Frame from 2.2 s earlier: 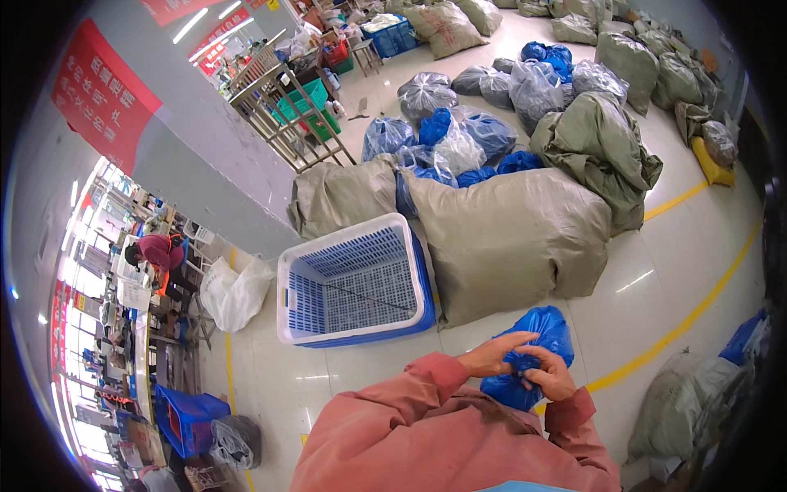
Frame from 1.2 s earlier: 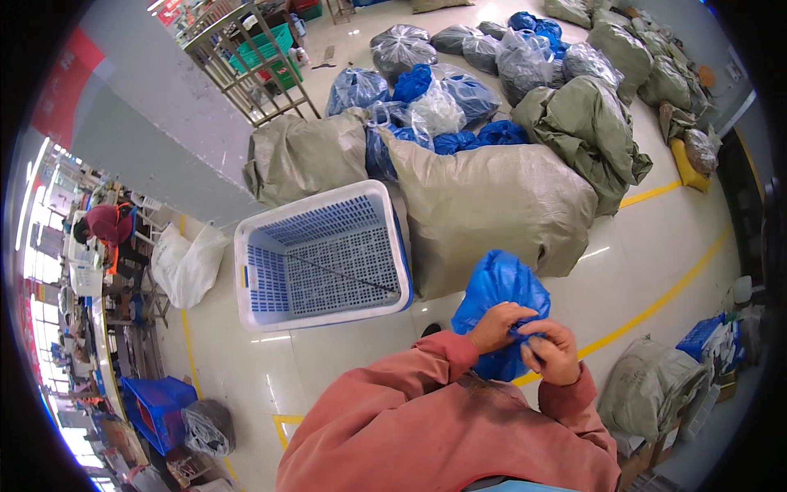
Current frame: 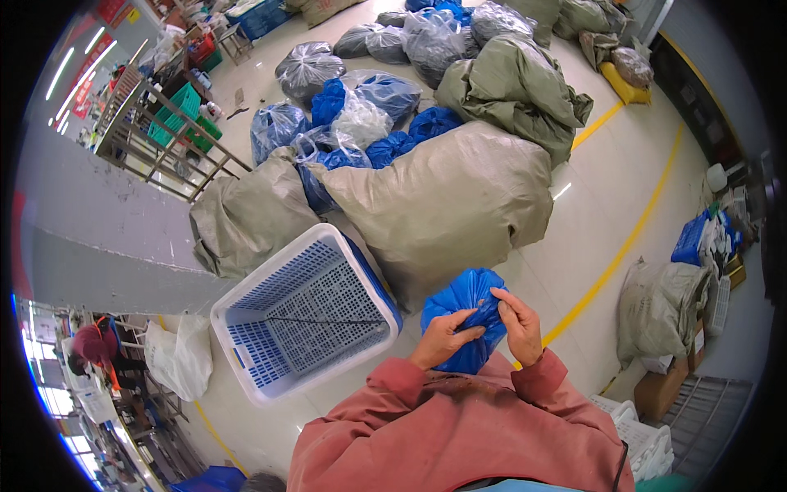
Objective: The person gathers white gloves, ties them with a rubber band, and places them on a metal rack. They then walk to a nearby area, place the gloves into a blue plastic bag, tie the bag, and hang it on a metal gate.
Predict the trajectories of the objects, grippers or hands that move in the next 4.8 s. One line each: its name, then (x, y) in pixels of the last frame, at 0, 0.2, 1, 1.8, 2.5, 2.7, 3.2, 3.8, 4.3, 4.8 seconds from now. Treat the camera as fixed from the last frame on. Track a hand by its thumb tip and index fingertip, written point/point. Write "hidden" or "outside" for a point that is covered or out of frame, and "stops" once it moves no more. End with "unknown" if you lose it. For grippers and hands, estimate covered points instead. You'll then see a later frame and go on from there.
blue plastic bag: (465, 317) (480, 304) (518, 231) (547, 222) (527, 224) (524, 220) (467, 205) (469, 210) (455, 213) (462, 222)
left hand: (481, 331)/(481, 316) (478, 313)/(482, 304) (474, 305)/(454, 293) (547, 280)/(544, 275) (527, 250)/(526, 231) (524, 248)/(525, 225) (495, 227)/(490, 215) (483, 227)/(484, 213) (478, 212)/(479, 195) (478, 215)/(479, 206)
right hand: (501, 307)/(493, 293) (516, 295)/(507, 280) (557, 214)/(552, 203) (557, 244)/(552, 239) (521, 238)/(514, 242) (519, 229)/(514, 234) (506, 191)/(505, 194) (483, 188)/(480, 191) (474, 201)/(473, 206) (482, 210)/(481, 215)

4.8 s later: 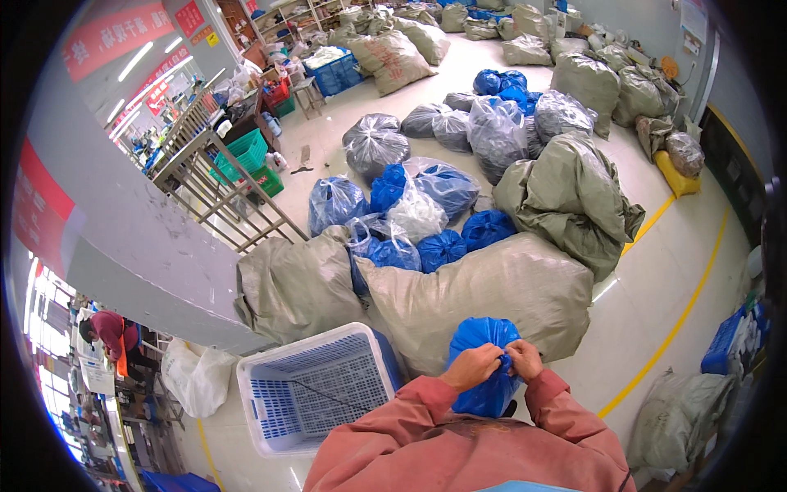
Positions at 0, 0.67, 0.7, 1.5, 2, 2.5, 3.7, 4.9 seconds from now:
blue plastic bag: (484, 362) (495, 364) (497, 365) (557, 385) (550, 370) (558, 378) (667, 448) hidden
left hand: (499, 362)/(502, 354) (511, 366)/(511, 361) (512, 368)/(513, 362) (577, 383)/(570, 390) (576, 377)/(573, 368) (562, 382)/(567, 381) (671, 465)/(672, 468) unknown
right hand: (508, 348)/(507, 352) (513, 380)/(510, 379) (515, 380)/(512, 378) (576, 390)/(580, 387) (579, 376)/(583, 380) (575, 400)/(575, 398) (665, 465)/(667, 462) unknown

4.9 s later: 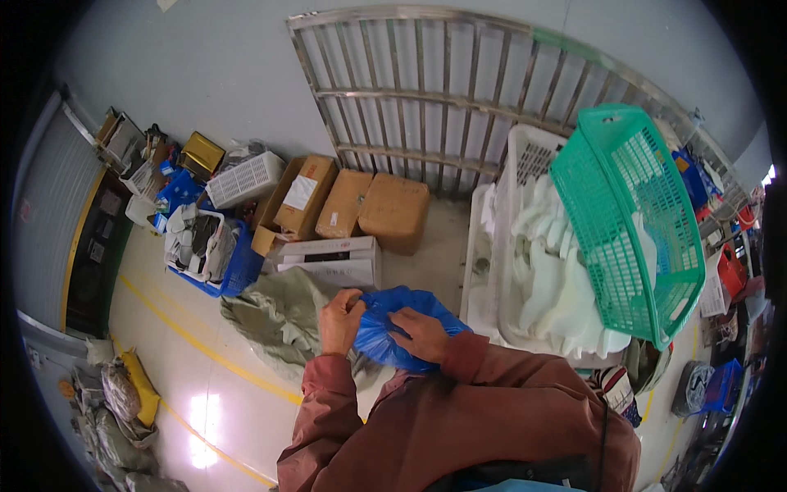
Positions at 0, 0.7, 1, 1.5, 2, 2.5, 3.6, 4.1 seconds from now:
blue plastic bag: (403, 327) (373, 240) (350, 190) (280, 98) (283, 59) (289, 59) (283, 76) (283, 76)
left hand: (357, 304)/(357, 290) (333, 210)/(332, 204) (308, 172)/(308, 165) (255, 73)/(254, 69) (272, 28)/(271, 26) (282, 24)/(285, 25) (252, 60)/(251, 63) (245, 284)/(247, 286)
right hand: (393, 336)/(390, 319) (355, 241)/(352, 221) (380, 209)/(377, 198) (424, 195)/(426, 194) (410, 184)/(414, 187) (408, 193)/(410, 192) (422, 203)/(426, 203) (410, 197)/(415, 198)

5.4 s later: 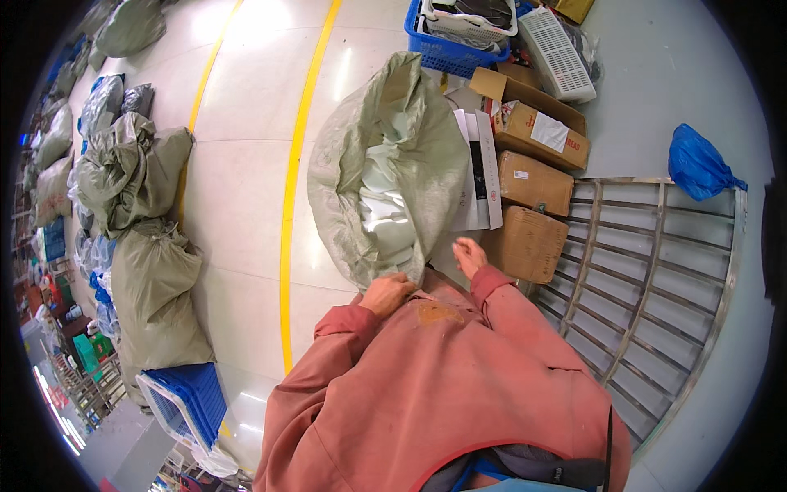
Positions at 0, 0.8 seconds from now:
open green woven sack of white pieces: (387, 172) (406, 175)
left hand: (409, 294)/(411, 290) (402, 276)/(393, 272)
right hand: (452, 245)/(455, 240) (494, 244)/(493, 239)

